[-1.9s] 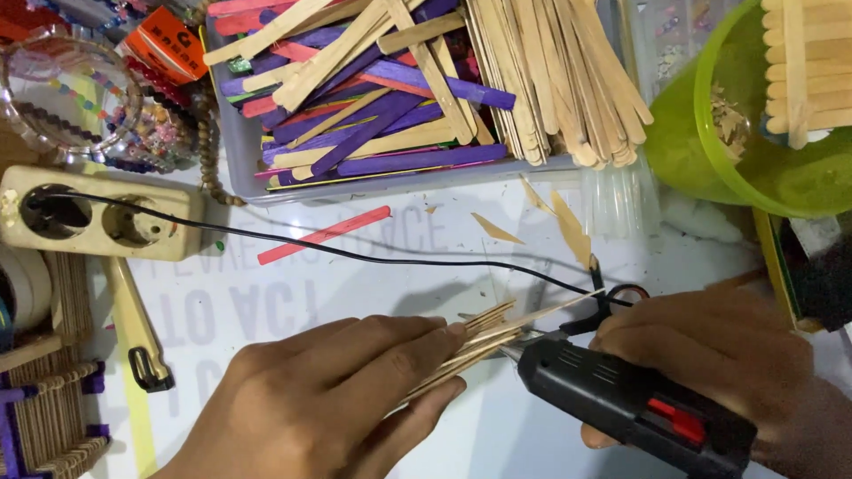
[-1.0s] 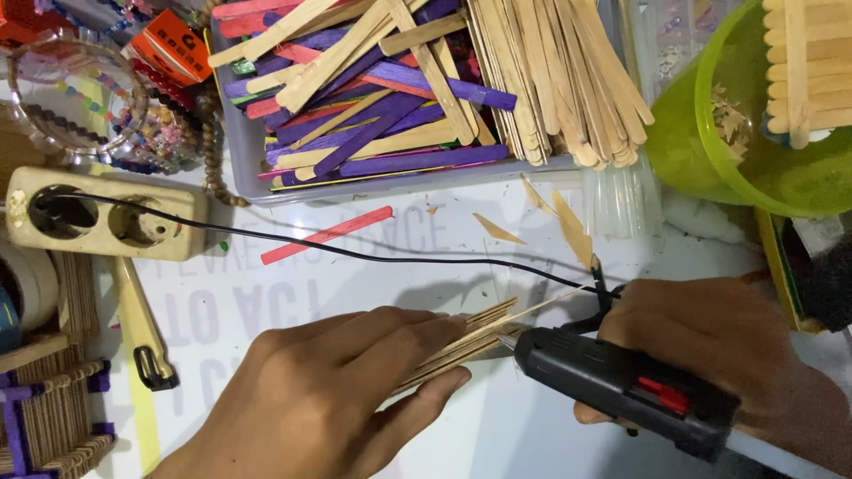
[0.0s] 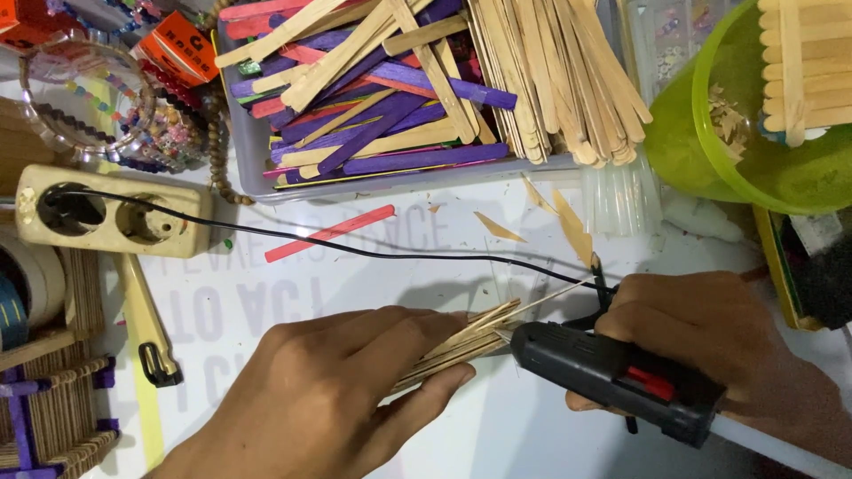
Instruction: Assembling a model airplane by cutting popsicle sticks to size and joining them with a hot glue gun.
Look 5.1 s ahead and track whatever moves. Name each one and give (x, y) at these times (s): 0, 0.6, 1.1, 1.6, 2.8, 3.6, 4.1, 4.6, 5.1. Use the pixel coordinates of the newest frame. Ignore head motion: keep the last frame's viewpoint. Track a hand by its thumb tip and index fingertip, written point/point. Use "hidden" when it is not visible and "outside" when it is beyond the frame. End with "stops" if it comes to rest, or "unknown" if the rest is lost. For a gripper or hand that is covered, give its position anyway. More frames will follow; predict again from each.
black hot glue gun: (610, 375) (613, 379) (618, 384) (623, 389) (622, 394) (628, 396) (627, 395) (637, 397) (635, 395)
popsicle stick model airplane: (450, 351) (450, 354) (450, 355) (450, 356) (457, 362) stops
left hand: (463, 376)/(455, 328) (461, 377)/(458, 326) (462, 377)/(458, 332) (466, 379)/(462, 330) (471, 389)/(467, 338) (469, 393)/(469, 340) (471, 393)/(470, 339) (465, 392)/(456, 353) (464, 398)/(463, 354)
right hand: (567, 396)/(592, 369) (572, 406)/(604, 367) (572, 409)/(618, 366) (587, 395)/(588, 395) (581, 402)/(589, 402) (583, 402)/(596, 400) (584, 408)/(594, 402) (588, 432)/(607, 379) (583, 430)/(605, 362)

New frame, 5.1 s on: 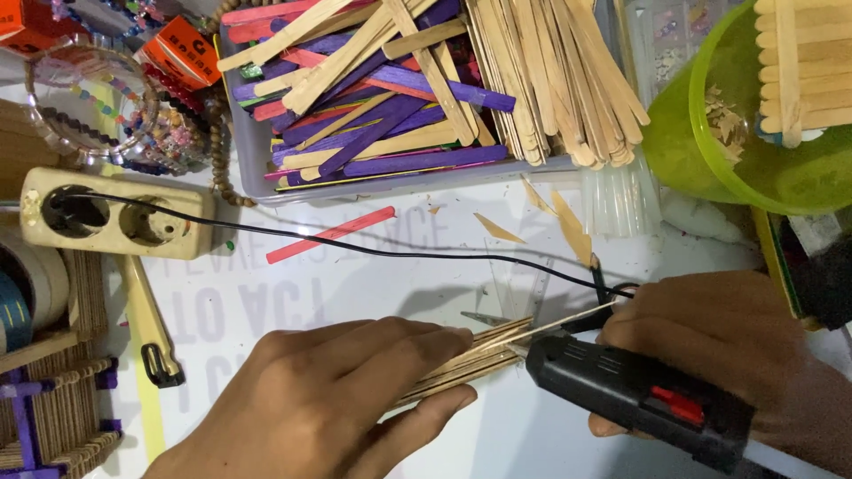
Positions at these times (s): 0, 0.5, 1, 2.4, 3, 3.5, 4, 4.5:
black hot glue gun: (632, 394) (638, 396) (622, 402) (616, 404) (637, 395) (627, 396) stops
right hand: (581, 429)/(603, 361) (593, 427)/(600, 384) (575, 426)/(589, 384) (573, 435)/(579, 404) (585, 425)/(603, 362) (582, 418)/(588, 403) (595, 429)/(593, 405) (601, 410)/(590, 413)

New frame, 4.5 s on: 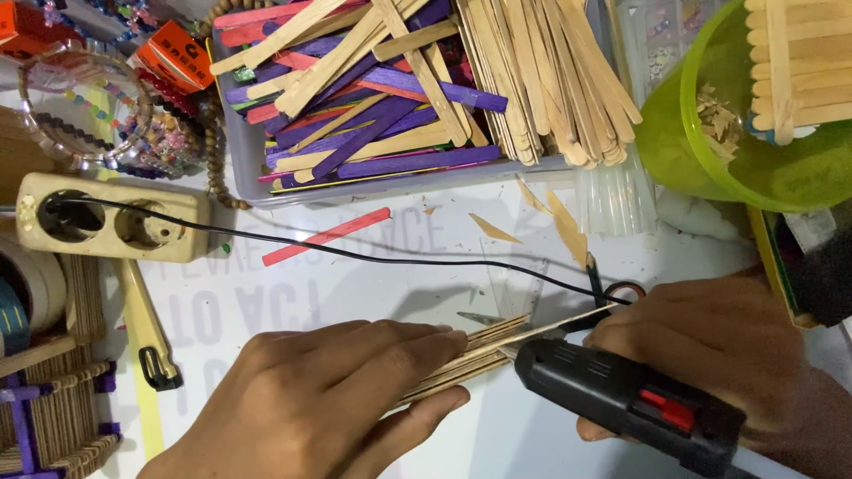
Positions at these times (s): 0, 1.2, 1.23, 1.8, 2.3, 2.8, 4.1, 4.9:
right hand: (594, 409)/(584, 412) (580, 422)/(571, 408) (580, 420)/(572, 408) (595, 423)/(591, 423) (565, 434)/(579, 398) (586, 422)/(583, 369) (576, 420)/(590, 349) (582, 428)/(587, 380)

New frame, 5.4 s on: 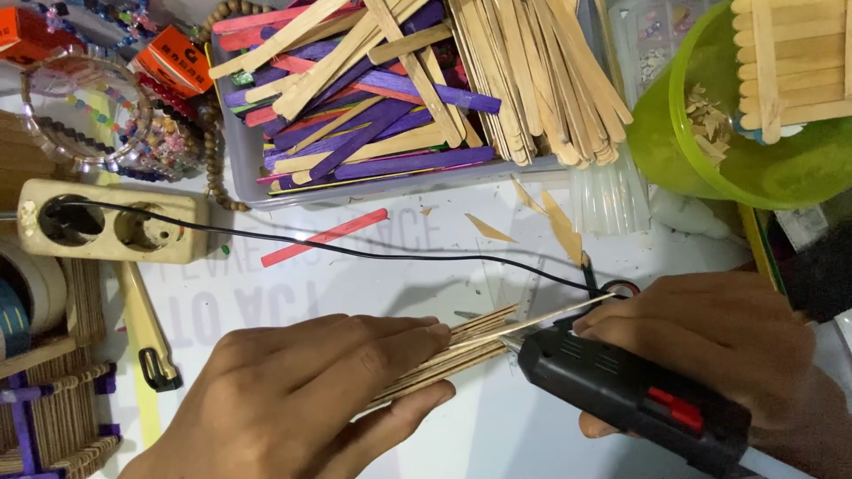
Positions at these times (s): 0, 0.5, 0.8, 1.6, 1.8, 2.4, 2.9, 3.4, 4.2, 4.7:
black hot glue gun: (628, 395) (602, 402) (606, 401) (631, 394) (515, 399) (521, 357) stops
popsicle stick model airplane: (435, 362) (458, 361) (451, 363) (287, 301) (334, 298) (487, 330) (513, 315) (503, 319) (505, 321) (513, 360)
left hand: (444, 398)/(437, 343) (469, 386)/(456, 343) (462, 392)/(454, 340) (312, 338)/(296, 268) (346, 329)/(338, 261) (471, 393)/(469, 361) (512, 343)/(470, 368) (495, 354)/(465, 357) (492, 363)/(477, 366) (484, 386)/(436, 420)
right hand: (572, 423)/(580, 352) (540, 427)/(563, 359) (550, 427)/(561, 368) (591, 431)/(589, 344) (562, 377)/(500, 357) (546, 375)/(564, 327) (559, 329)/(555, 323) (566, 390)/(623, 290) (566, 366)/(592, 337) (610, 378)/(574, 321)

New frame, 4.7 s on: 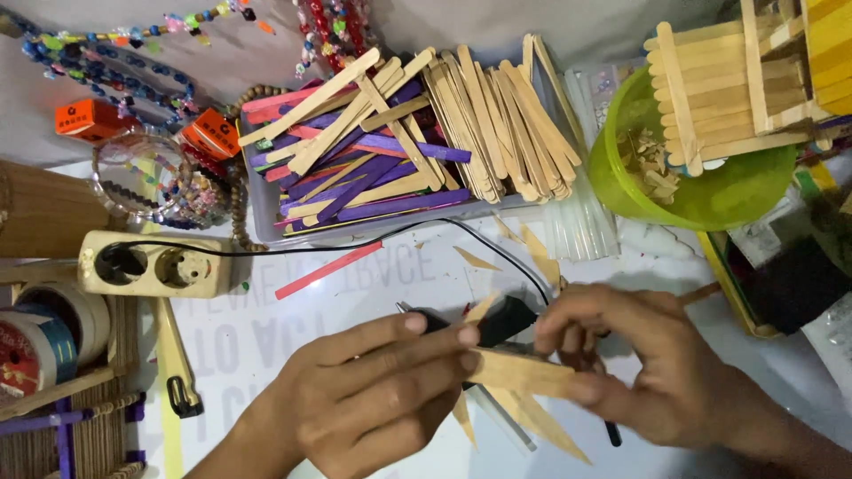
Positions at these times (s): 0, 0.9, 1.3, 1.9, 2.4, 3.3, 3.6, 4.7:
popsicle stick model airplane: (486, 367) (407, 284) (408, 274) (418, 278) (416, 285) (426, 349) (423, 362) (486, 298)
large pointed wooden wing piece: (541, 257) (541, 257) (541, 257) (519, 268) (575, 300) (494, 355) (492, 352) (499, 375)
left hand: (459, 388)/(421, 419) (409, 309)/(418, 255) (396, 289)/(401, 224) (408, 290)/(411, 259) (405, 288)/(395, 273) (452, 390)/(445, 322) (454, 387)/(450, 343) (460, 337)/(443, 314)
right hand: (568, 380)/(543, 335) (542, 301)/(547, 268) (535, 270)/(541, 252) (548, 278)/(540, 259) (568, 314)/(590, 296) (518, 368)/(534, 353) (524, 366)/(544, 354) (502, 365)/(502, 376)

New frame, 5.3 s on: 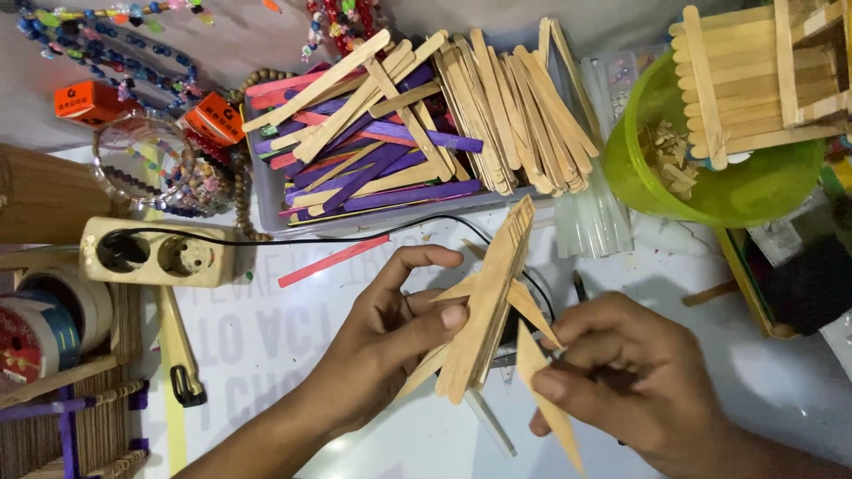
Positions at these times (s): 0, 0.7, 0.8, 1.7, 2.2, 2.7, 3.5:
popsicle stick model airplane: (487, 301) (492, 372) (497, 377) (485, 380) (495, 374) stops
large pointed wooden wing piece: (549, 395) (544, 300) (538, 309) (608, 384) (586, 392) (571, 404) (568, 405)
left hand: (458, 314)/(458, 268) (478, 354)/(488, 335) (475, 346)/(493, 342) (489, 381)/(504, 340) (492, 373)/(510, 337) stops
right hand: (540, 387)/(553, 348) (539, 354)/(547, 283) (529, 345)/(537, 308) (582, 408)/(605, 379) (564, 386)/(564, 375) (537, 394)/(546, 378) (556, 406)/(542, 384)

